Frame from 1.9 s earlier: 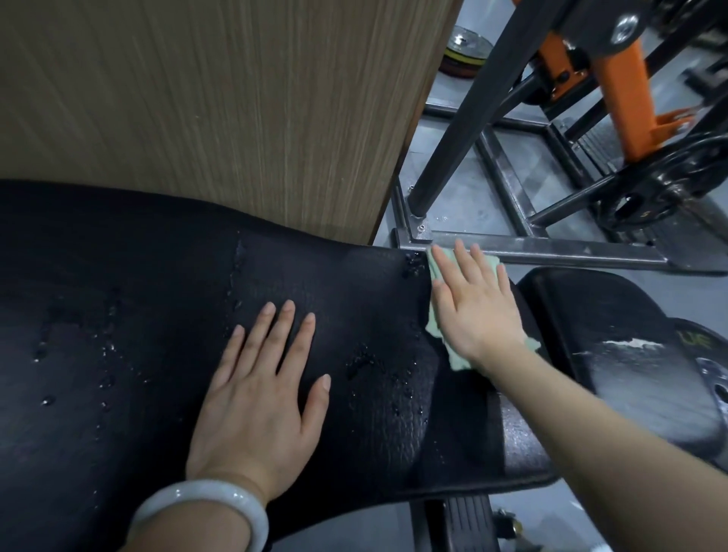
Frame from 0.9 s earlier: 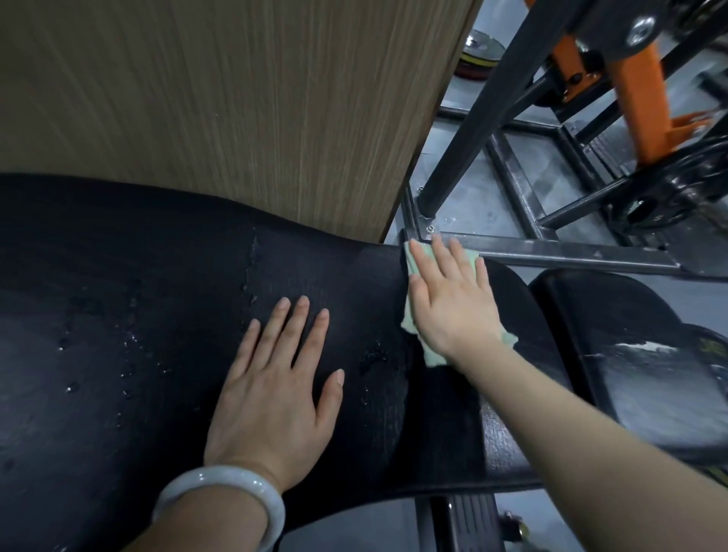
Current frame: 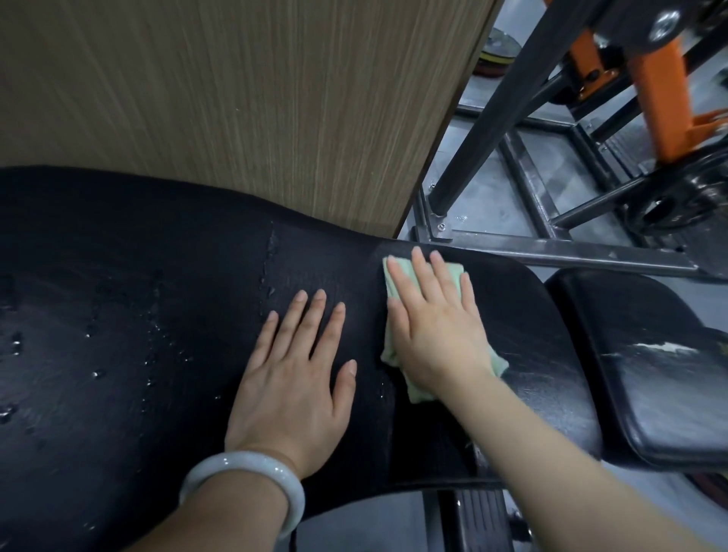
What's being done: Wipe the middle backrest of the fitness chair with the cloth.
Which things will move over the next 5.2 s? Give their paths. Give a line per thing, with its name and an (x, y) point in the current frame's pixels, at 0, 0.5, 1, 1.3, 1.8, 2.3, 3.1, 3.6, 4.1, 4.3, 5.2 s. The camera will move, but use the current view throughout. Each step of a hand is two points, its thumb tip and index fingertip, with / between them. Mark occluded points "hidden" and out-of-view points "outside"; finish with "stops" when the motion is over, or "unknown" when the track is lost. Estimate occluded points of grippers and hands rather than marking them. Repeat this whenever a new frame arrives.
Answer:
light green cloth: (432, 328) (439, 389) (417, 297) (415, 319) (420, 371) (413, 332) (402, 283) (441, 401) (450, 313) (465, 433) (423, 416)
right hand: (396, 293)/(392, 252) (395, 360)/(395, 319) (383, 265)/(383, 225) (373, 291)/(373, 251) (376, 336)/(374, 302) (370, 303)/(373, 263) (367, 256)/(367, 219) (397, 363)/(395, 323) (412, 286)/(412, 251) (427, 398)/(425, 353) (380, 395)/(377, 340)

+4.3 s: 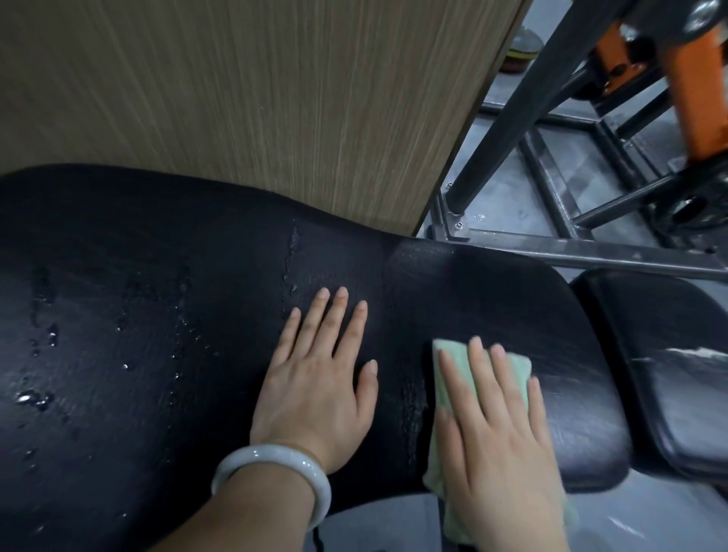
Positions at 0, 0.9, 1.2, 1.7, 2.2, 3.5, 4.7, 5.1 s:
light green cloth: (489, 435) (445, 417) (440, 351) (439, 327) (445, 352) (468, 321) (448, 392) (398, 317)
left hand: (366, 360)/(353, 309) (366, 359)/(353, 309) (366, 359)/(353, 309) (365, 358)/(352, 310) (366, 358)/(353, 310) (366, 357)/(352, 309) (371, 345)/(354, 306) (261, 342)/(250, 314)
right hand: (450, 399)/(447, 353) (402, 394)/(399, 339) (404, 318)/(396, 279) (402, 300)/(395, 261) (406, 321)/(399, 281) (431, 288)/(432, 249) (410, 349)/(411, 317) (361, 275)/(363, 236)

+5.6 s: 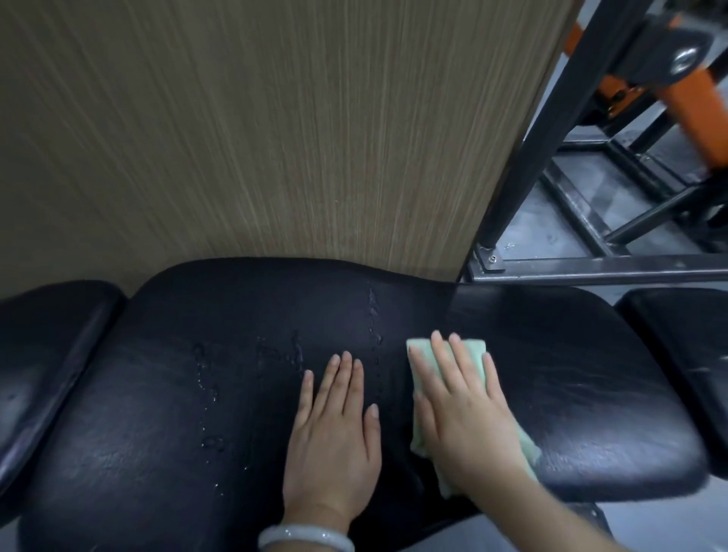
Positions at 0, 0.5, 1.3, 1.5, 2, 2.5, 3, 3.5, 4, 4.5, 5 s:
light green cloth: (460, 413) (441, 333) (440, 389) (425, 322) (441, 459) (400, 310) (448, 444) (419, 313) (454, 457) (448, 316) (475, 425)
left hand: (367, 394)/(350, 371) (366, 403)/(350, 369) (366, 403)/(350, 368) (366, 403)/(351, 368) (374, 393)/(352, 371) (365, 412)/(352, 369) (366, 408)/(353, 369) stops
right hand: (425, 385)/(422, 357) (409, 305)/(408, 273) (399, 363)/(398, 329) (394, 298)/(394, 267) (398, 424)/(391, 390) (365, 288)/(360, 260) (405, 413)/(397, 380) (386, 291)/(382, 262) (411, 428)/(403, 394) (416, 294)/(414, 266) (430, 392)/(426, 361)

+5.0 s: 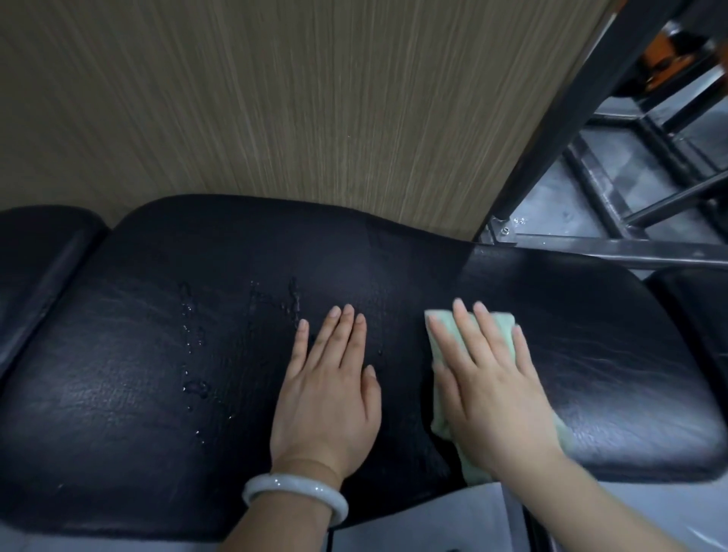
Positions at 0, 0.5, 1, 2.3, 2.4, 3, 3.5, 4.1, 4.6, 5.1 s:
light green cloth: (485, 393) (438, 298) (440, 333) (397, 390) (374, 392) (342, 263) (338, 367) (354, 273) (348, 308) (341, 329)
left hand: (366, 364)/(352, 322) (365, 364)/(353, 322) (365, 365)/(353, 323) (429, 361)/(406, 317) (408, 354)/(387, 309) (371, 223)/(354, 185) (369, 324)/(362, 291) (385, 240)/(378, 203) (377, 273)/(366, 222) (369, 292)/(364, 249)
right hand: (439, 355)/(435, 323) (401, 271)/(401, 236) (401, 304)/(395, 268) (452, 294)/(448, 273) (437, 296)/(434, 282) (411, 307)/(424, 277) (415, 303)/(425, 275) (420, 294)/(426, 276) (417, 302)/(426, 277) (416, 304)/(427, 276)

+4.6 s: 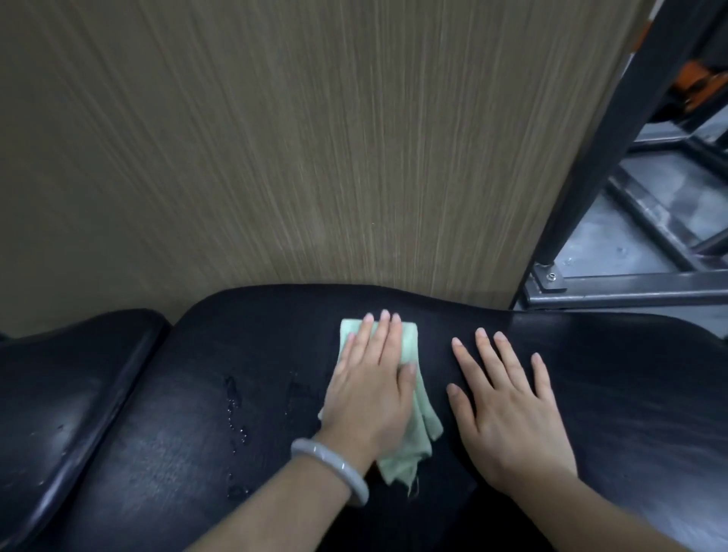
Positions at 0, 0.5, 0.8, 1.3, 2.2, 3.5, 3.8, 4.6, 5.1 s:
light green cloth: (383, 398) (378, 422) (370, 464) (378, 359) (367, 337) outside (396, 485) (391, 500) (388, 509)
left hand: (408, 362)/(395, 305) (402, 380)/(394, 332) (399, 422)/(391, 365) (403, 329)/(384, 284) (394, 303)/(379, 269) outside/(406, 476) (428, 438)/(400, 372) (426, 455)/(400, 383) (425, 464)/(398, 402)
right hand: (456, 383)/(464, 352) (456, 385)/(464, 351) (454, 385)/(463, 350) (455, 384)/(464, 348) (456, 378)/(465, 349) (453, 381)/(459, 333) stops

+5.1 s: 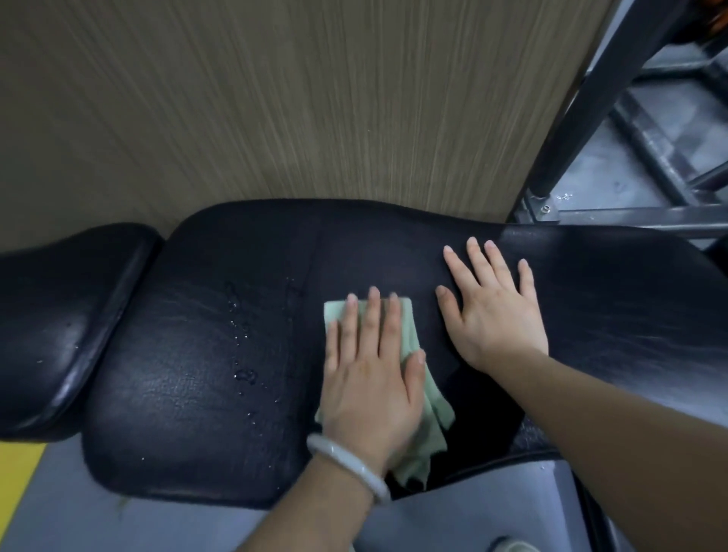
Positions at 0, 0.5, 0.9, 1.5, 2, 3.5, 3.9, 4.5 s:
light green cloth: (379, 387) (381, 328) (373, 374) (366, 285) (343, 414) (297, 276) (315, 243) (303, 264)
left hand: (414, 349)/(391, 302) (416, 290)/(390, 237) (405, 341)/(384, 291) (391, 252)/(374, 209) (372, 392)/(353, 334) (310, 242)/(317, 201) (330, 208)/(323, 175) (317, 229)/(319, 190)
right hand: (445, 281)/(451, 241) (446, 285)/(451, 240) (446, 285)/(450, 240) (447, 284)/(451, 240) (445, 280)/(451, 242) (360, 277)/(378, 264) stops

